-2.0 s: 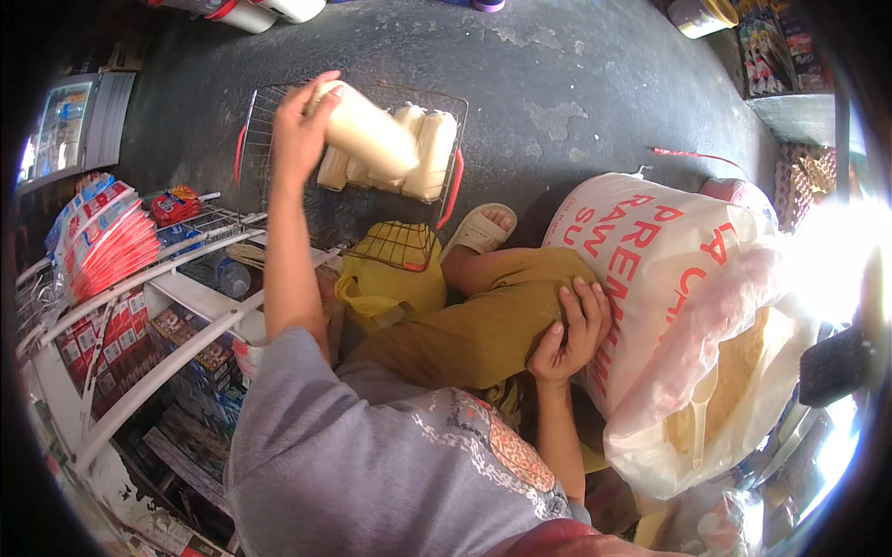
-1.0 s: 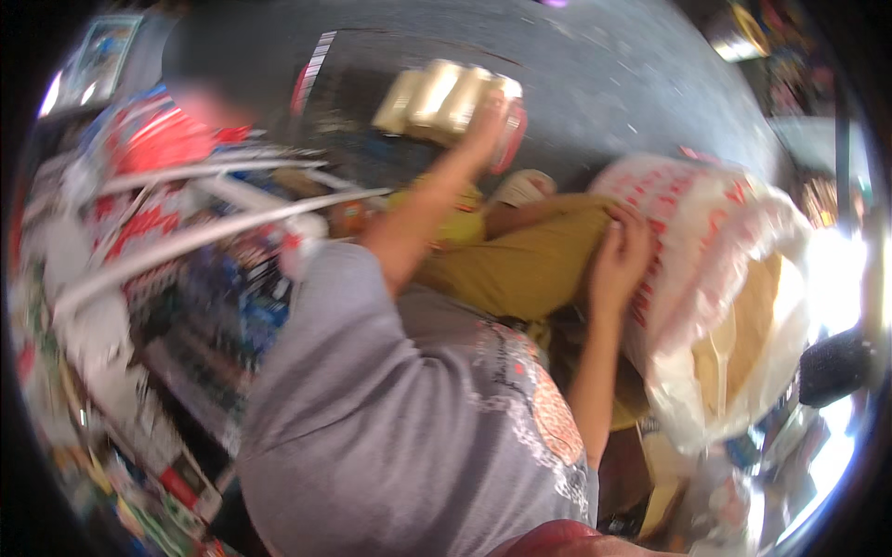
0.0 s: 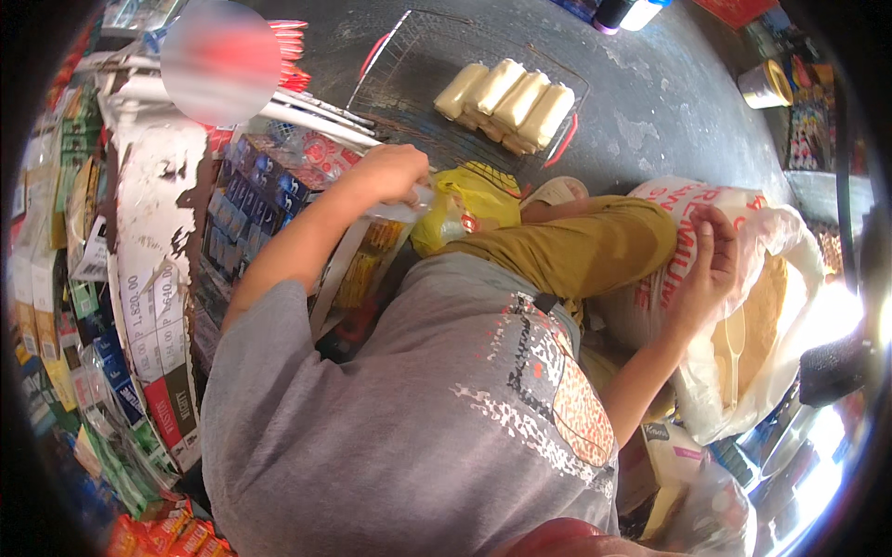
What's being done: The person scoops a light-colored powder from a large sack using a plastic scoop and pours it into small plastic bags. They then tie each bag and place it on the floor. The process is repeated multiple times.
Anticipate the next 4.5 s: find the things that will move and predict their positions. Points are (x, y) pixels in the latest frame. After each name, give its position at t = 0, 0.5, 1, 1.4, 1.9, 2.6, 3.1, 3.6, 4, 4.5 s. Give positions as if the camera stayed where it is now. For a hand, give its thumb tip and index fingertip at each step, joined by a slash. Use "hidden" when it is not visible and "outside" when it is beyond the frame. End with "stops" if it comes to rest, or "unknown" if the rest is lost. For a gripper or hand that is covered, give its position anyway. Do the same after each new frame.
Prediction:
small clear plastic bag: (401, 206) (410, 193) (672, 289) (661, 296) (660, 291) (676, 252) (660, 276) (679, 138) (540, 64) (669, 103)
white plastic scoop: (734, 338) (734, 338) (734, 338) (734, 338) (734, 338) (734, 338) (734, 338) (739, 338) (726, 377) (723, 263)
left hand: (411, 197)/(410, 188) (475, 169)/(474, 157) (685, 252)/(685, 250) (672, 260)/(661, 259) (674, 267)/(667, 265) (666, 240)/(655, 230) (660, 231)/(661, 227) (628, 127)/(671, 129) (524, 68)/(559, 49) (651, 90)/(693, 74)
right hand: (707, 223)/(708, 209) (619, 233)/(625, 216) (699, 282)/(689, 281) (683, 280)/(683, 281) (679, 280)/(678, 278) (691, 273)/(699, 277) (681, 300)/(688, 303) (744, 342)/(760, 343) (724, 409)/(731, 414) (709, 290)/(718, 297)

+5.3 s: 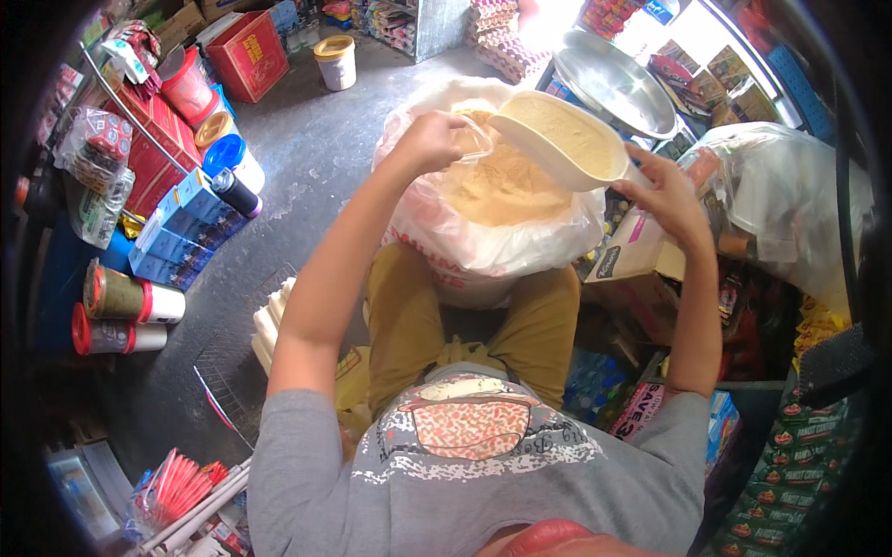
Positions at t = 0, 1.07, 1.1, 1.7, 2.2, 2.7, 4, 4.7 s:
small clear plastic bag: (467, 143) (461, 161) (460, 162) (451, 148) (461, 126) (461, 163) (442, 160) (450, 167)
white plastic scoop: (564, 142) (528, 95) (526, 94) (498, 189) (498, 189) (498, 189) (557, 132) (543, 112)
left hand: (451, 153)/(467, 124) (478, 138)/(484, 112) (475, 136)/(482, 112) (452, 123)/(466, 102) (456, 69)/(477, 54) (468, 127)/(485, 113) (451, 147)/(459, 115) (477, 140)/(479, 110)
right hand: (613, 183)/(620, 144) (583, 69)/(579, 60) (585, 68)/(582, 59) (490, 164)/(493, 145) (500, 83)/(506, 83) (505, 190)/(495, 127) (615, 179)/(620, 160) (627, 118)/(614, 80)

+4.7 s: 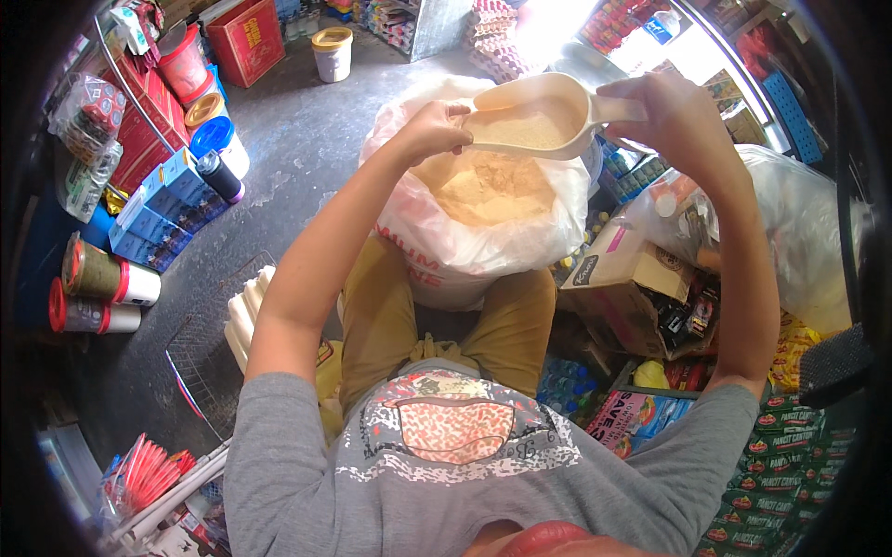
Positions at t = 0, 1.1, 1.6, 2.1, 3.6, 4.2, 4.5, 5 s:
small clear plastic bag: (438, 164) (438, 135) (588, 79) (627, 94) (590, 150) (510, 217) (518, 150) (612, 61)
white plastic scoop: (537, 117) (508, 195) stops
left hand: (467, 140)/(472, 112) (457, 92)/(470, 78) (422, 100)/(427, 86) (272, 316)/(263, 297) (552, 133)/(551, 103) (538, 166)/(534, 158) (543, 31)/(562, 51) (293, 218)/(304, 201)
right hand: (618, 129)/(609, 91) (478, 114)/(483, 110) (636, 11)/(629, 18) (666, 72)/(665, 72) (664, 58)/(652, 67) (533, 105)/(538, 125) (588, 83)/(584, 103) (652, 34)/(647, 42)

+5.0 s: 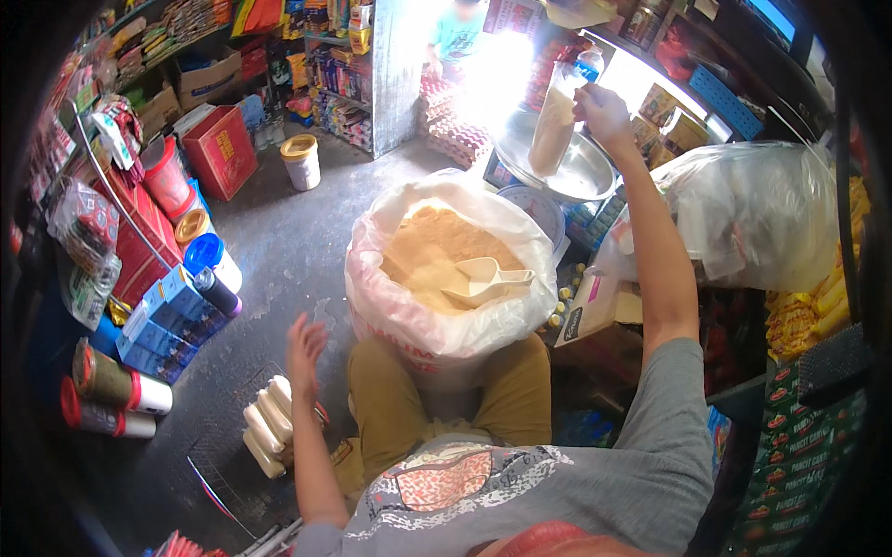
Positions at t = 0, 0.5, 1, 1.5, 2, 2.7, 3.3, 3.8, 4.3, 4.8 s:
small clear plastic bag: (553, 128) (570, 155) (568, 155) (568, 153) (462, 213) (377, 377) (367, 377) (378, 385) (219, 409) (377, 339)
left hand: (300, 328)/(308, 311) (291, 397)/(293, 389) (307, 396)/(309, 388) (318, 369)/(317, 360) (406, 199)/(455, 195) (347, 333)/(353, 333) (345, 391)/(332, 381) (349, 385)/(346, 386) (265, 344)/(271, 334) (360, 338)/(358, 337)
right hand: (581, 90)/(580, 99) (604, 126)/(602, 129) (596, 123)/(599, 126) (569, 105)/(575, 102) (478, 117)/(478, 144) (358, 359)/(355, 337) (380, 395)/(385, 384) (385, 378)/(391, 364) (298, 332)/(299, 330) (392, 322)/(392, 318)

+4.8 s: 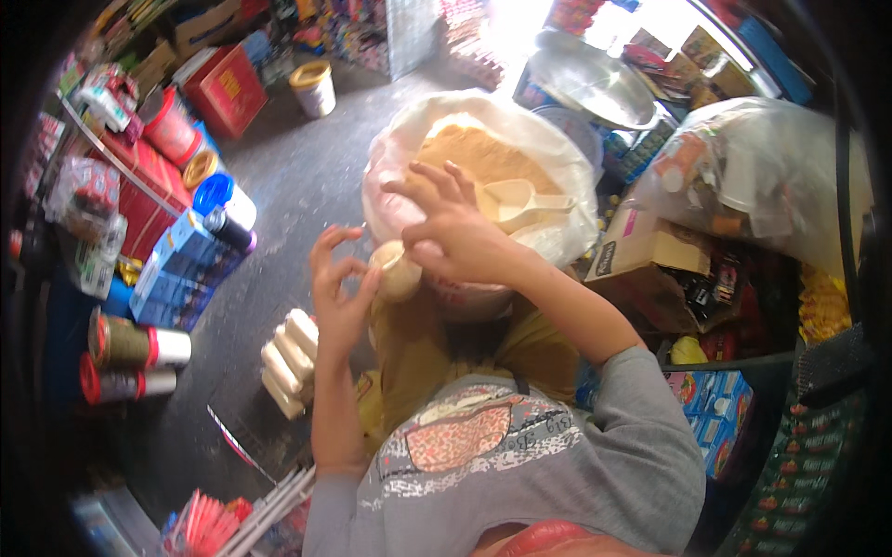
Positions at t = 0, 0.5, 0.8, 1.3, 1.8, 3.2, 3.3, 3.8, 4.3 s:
small clear plastic bag: (394, 272) (396, 278) (395, 289) (398, 290) (379, 282) (380, 282) (378, 269) (397, 283) (388, 279)
left hand: (375, 271)/(373, 271) (379, 254)/(376, 245) (378, 272)/(389, 263) (370, 270)/(368, 262) (361, 280)/(363, 272) (349, 291)/(357, 285) (359, 272)/(368, 268) (364, 266)/(364, 262) (360, 272)/(358, 268)
right hand: (412, 252)/(411, 248) (395, 241)/(381, 230) (385, 263)/(376, 259) (388, 267)/(386, 256) (374, 272)/(388, 276) (383, 269)/(400, 275) (366, 279)/(384, 278) (386, 267)/(382, 260) (372, 275)/(373, 266)

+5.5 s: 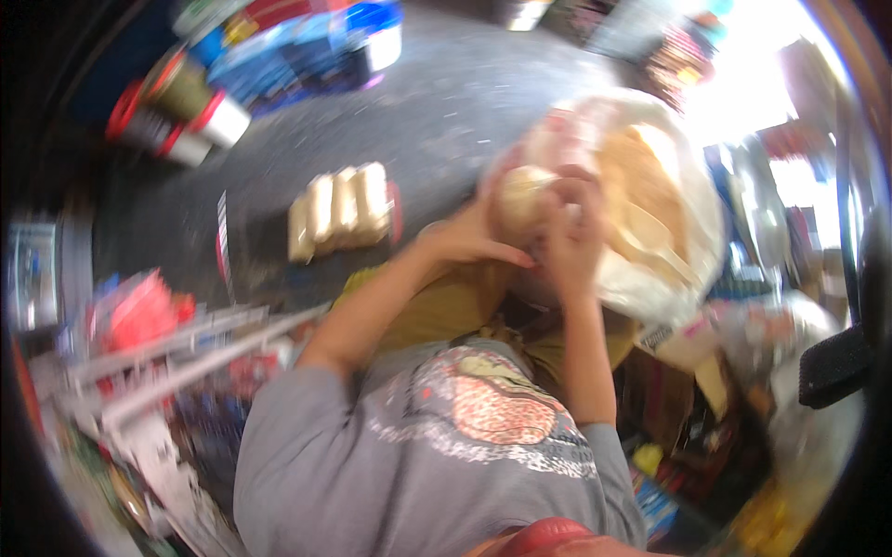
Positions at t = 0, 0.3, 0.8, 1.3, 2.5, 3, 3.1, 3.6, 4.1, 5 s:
small clear plastic bag: (524, 203) (339, 159) (297, 211) stops
empty clear plastic bag: hidden hidden hidden hidden (306, 349) (533, 341) (530, 347) (508, 338) (514, 346) (523, 310)
left hand: (519, 230)/(510, 156) (382, 172)/(350, 162) (293, 211)/(288, 223) (289, 230)/(296, 240) (313, 316)/(313, 309) (532, 323)/(530, 312) (523, 323)/(519, 320) (497, 325)/(494, 332) (500, 335)/(498, 334) (498, 296)/(491, 297)
right hand: (549, 195)/(557, 188) (466, 234)/(470, 207) (464, 242)/(463, 235) (469, 246)/(466, 235) (522, 272)/(517, 262) (546, 330)/(545, 328) (538, 333)/(540, 333) (524, 342)/(526, 345) (531, 346)/(541, 341) (554, 320)/(559, 320)

